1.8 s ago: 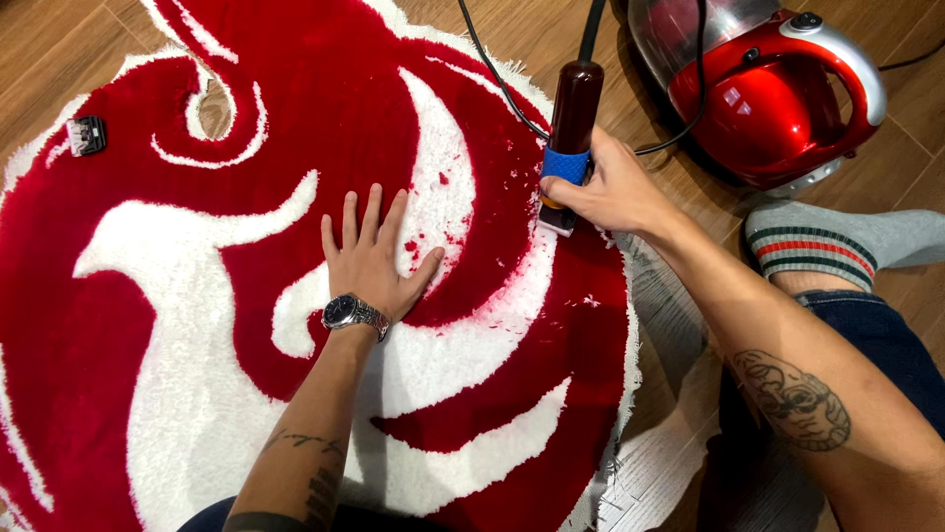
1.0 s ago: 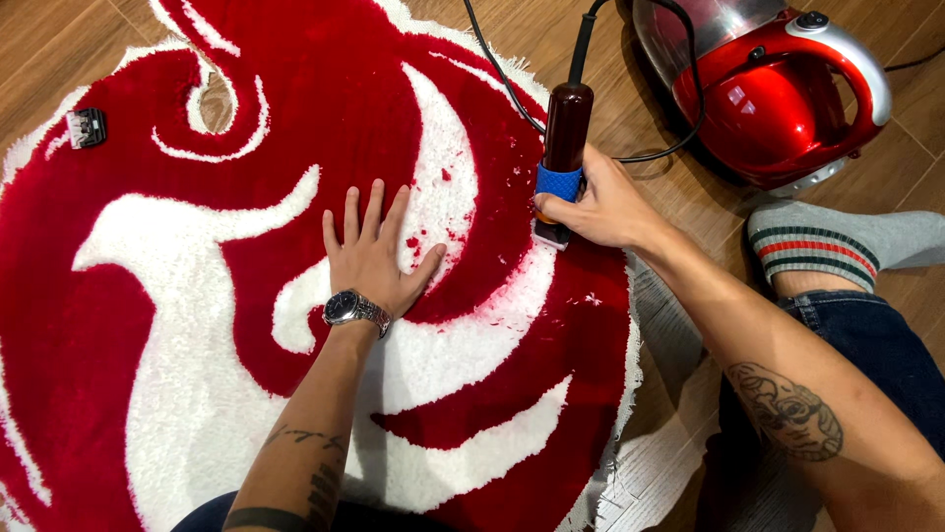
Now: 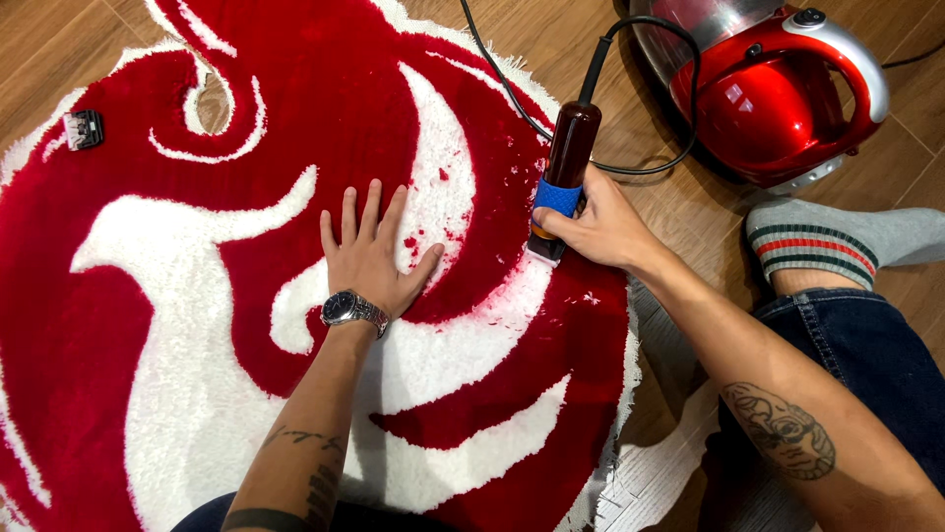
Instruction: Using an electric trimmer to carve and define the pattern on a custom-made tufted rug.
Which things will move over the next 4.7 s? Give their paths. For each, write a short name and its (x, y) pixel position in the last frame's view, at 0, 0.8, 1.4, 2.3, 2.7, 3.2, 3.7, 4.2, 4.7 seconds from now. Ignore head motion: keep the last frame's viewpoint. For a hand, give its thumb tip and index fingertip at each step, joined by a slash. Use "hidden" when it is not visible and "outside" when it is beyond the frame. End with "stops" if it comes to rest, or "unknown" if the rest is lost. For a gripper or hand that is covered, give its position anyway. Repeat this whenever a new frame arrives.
maroon electric trimmer with blue grip: (563, 179) (564, 184) (557, 193) (557, 193) (557, 195) (561, 189) (556, 197) (568, 188) (561, 201)
right hand: (540, 216)/(548, 191) (540, 220)/(552, 197) (532, 230)/(544, 205) (528, 231)/(550, 204) (527, 232)/(546, 206) (529, 223)/(549, 195) (524, 226)/(544, 208) (535, 216)/(558, 196) (528, 227)/(552, 205)

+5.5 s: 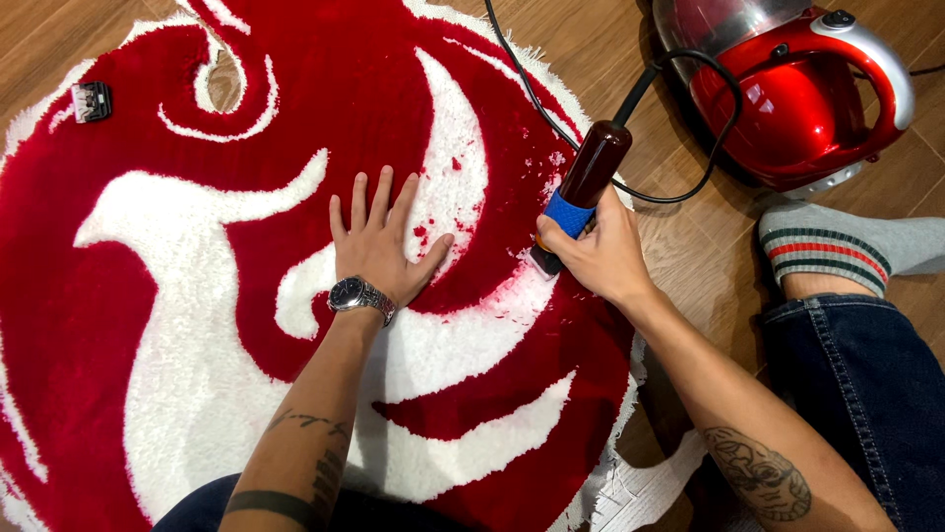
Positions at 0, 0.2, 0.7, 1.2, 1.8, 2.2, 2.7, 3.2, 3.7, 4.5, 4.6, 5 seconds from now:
maroon electric trimmer with blue grip: (577, 197) (575, 200) (571, 208) (567, 217) (622, 191) (630, 197) (602, 199) (592, 200) stops
left hand: (452, 239)/(415, 179) (452, 239)/(415, 177) (452, 240)/(415, 178) (452, 240)/(415, 178) (477, 265)/(441, 194) (519, 240)/(513, 234) (524, 293)/(501, 219) (504, 270)/(484, 202) (499, 262)/(483, 201) stops
right hand: (541, 223)/(568, 202) (539, 228)/(567, 208) (536, 231)/(559, 214) (530, 245)/(553, 226) (577, 211)/(597, 202) (589, 212)/(608, 206) (565, 223)/(588, 206) (553, 228)/(579, 203) (549, 231)/(571, 208) stops

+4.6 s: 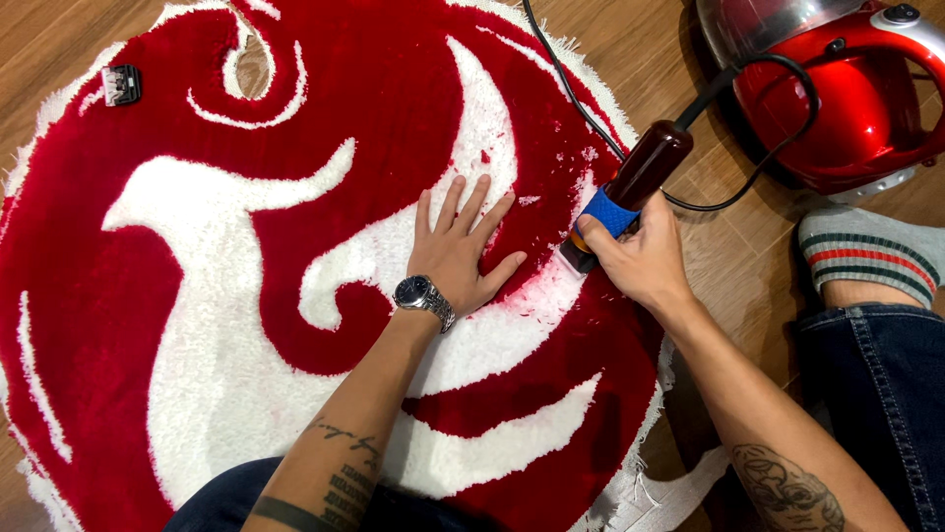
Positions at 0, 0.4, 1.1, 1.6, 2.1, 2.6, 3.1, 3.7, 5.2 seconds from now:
maroon electric trimmer with blue grip: (626, 197) (619, 201) (611, 207) (618, 209) (642, 201) (620, 207) (612, 213) stops
left hand: (524, 257)/(512, 195) (524, 257)/(511, 195) (524, 257)/(512, 195) (525, 257)/(512, 197) (540, 249)/(531, 245) (535, 258)/(508, 192) stops
right hand: (586, 218)/(609, 200) (580, 222)/(603, 202) (574, 229)/(594, 212) (584, 220)/(601, 207) (602, 218)/(625, 203) (578, 229)/(607, 211) (574, 232)/(599, 217) stops

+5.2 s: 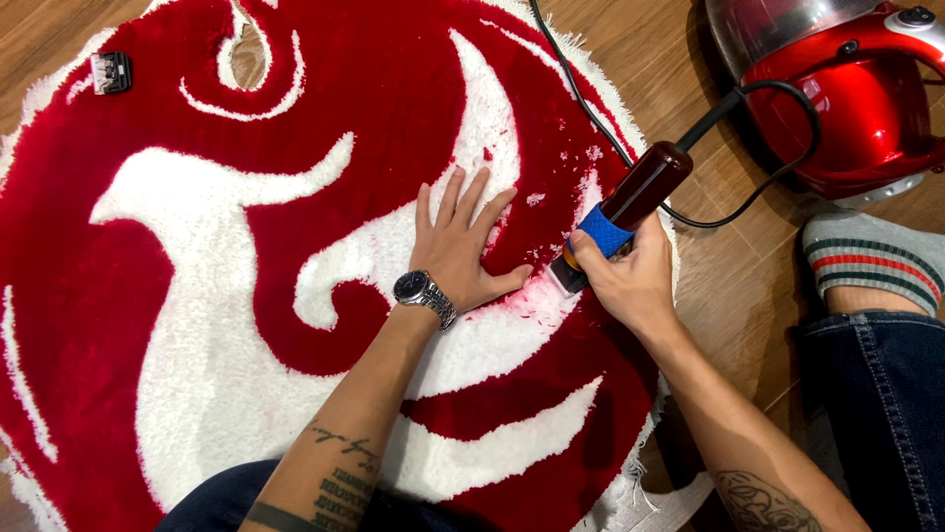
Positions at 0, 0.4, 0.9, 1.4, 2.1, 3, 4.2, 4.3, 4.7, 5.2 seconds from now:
maroon electric trimmer with blue grip: (620, 216) (613, 219) (638, 215) (644, 211) (662, 210) (651, 212) stops
left hand: (532, 274)/(513, 192) (532, 275)/(513, 191) (535, 283)/(521, 190) (541, 279)/(530, 199) (535, 275)/(547, 272) (544, 272)/(543, 259) (535, 265)/(556, 257) (538, 264)/(555, 256) (542, 255)/(551, 247) (546, 265)/(552, 249)
right hand: (578, 232)/(606, 219) (572, 236)/(596, 223) (597, 228)/(619, 213) (604, 223)/(624, 210) (623, 224)/(641, 210) (612, 223)/(631, 211) (610, 224)/(629, 211) (611, 224)/(630, 211) (619, 225)/(636, 211) (614, 216)/(634, 207)

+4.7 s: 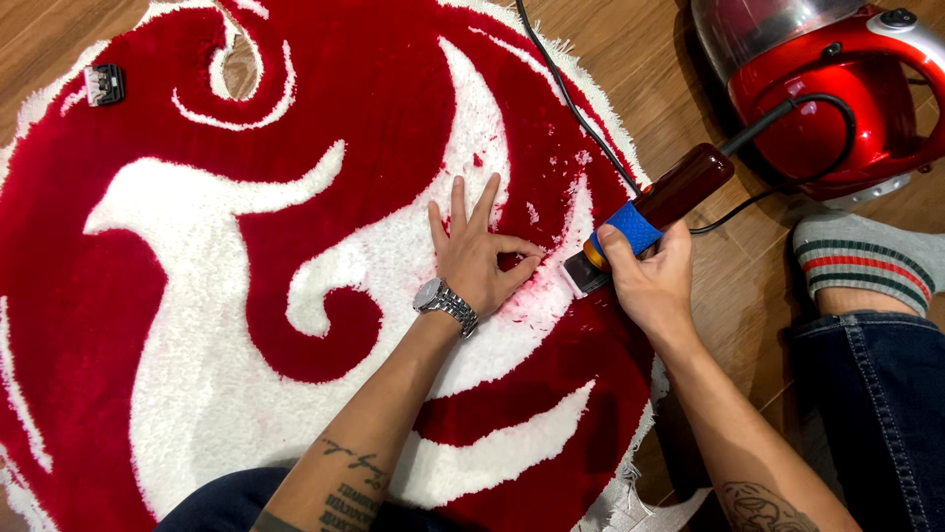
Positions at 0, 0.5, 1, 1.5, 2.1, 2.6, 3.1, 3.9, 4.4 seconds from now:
maroon electric trimmer with blue grip: (647, 219) (642, 214) (638, 207) (641, 196) (622, 184) (605, 182) (609, 185) (604, 189) (600, 193)
left hand: (534, 261)/(542, 253) (537, 271)/(543, 255) (529, 260)/(529, 237) (535, 235)/(501, 184) (521, 239)/(482, 175) (518, 230)/(485, 170) stops
right hand: (608, 230)/(626, 216) (603, 221)/(623, 212) (599, 222)/(619, 207) (595, 215)/(619, 198) (584, 211)/(606, 192) (567, 208)/(591, 188) (568, 210)/(592, 192) (562, 210)/(591, 191) (557, 216)/(587, 196)

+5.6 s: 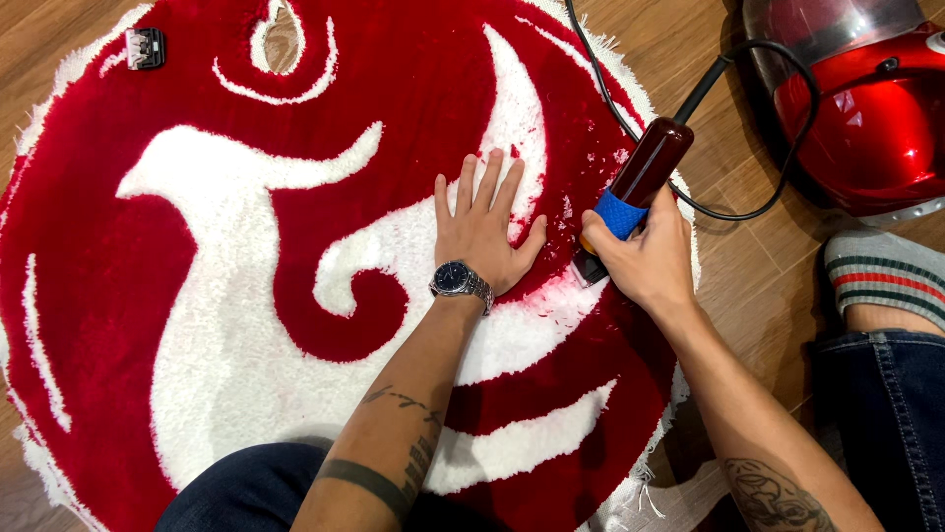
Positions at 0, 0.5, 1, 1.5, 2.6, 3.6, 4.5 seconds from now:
maroon electric trimmer with blue grip: (631, 199) (627, 202) (626, 208) (626, 214) (625, 217) (694, 206) (673, 227)
right hand: (588, 218)/(618, 203) (584, 222)/(615, 203) (583, 224)/(611, 208) (579, 227)/(609, 217) (580, 229)/(612, 216) (644, 214)/(657, 199) (645, 244)/(668, 208)

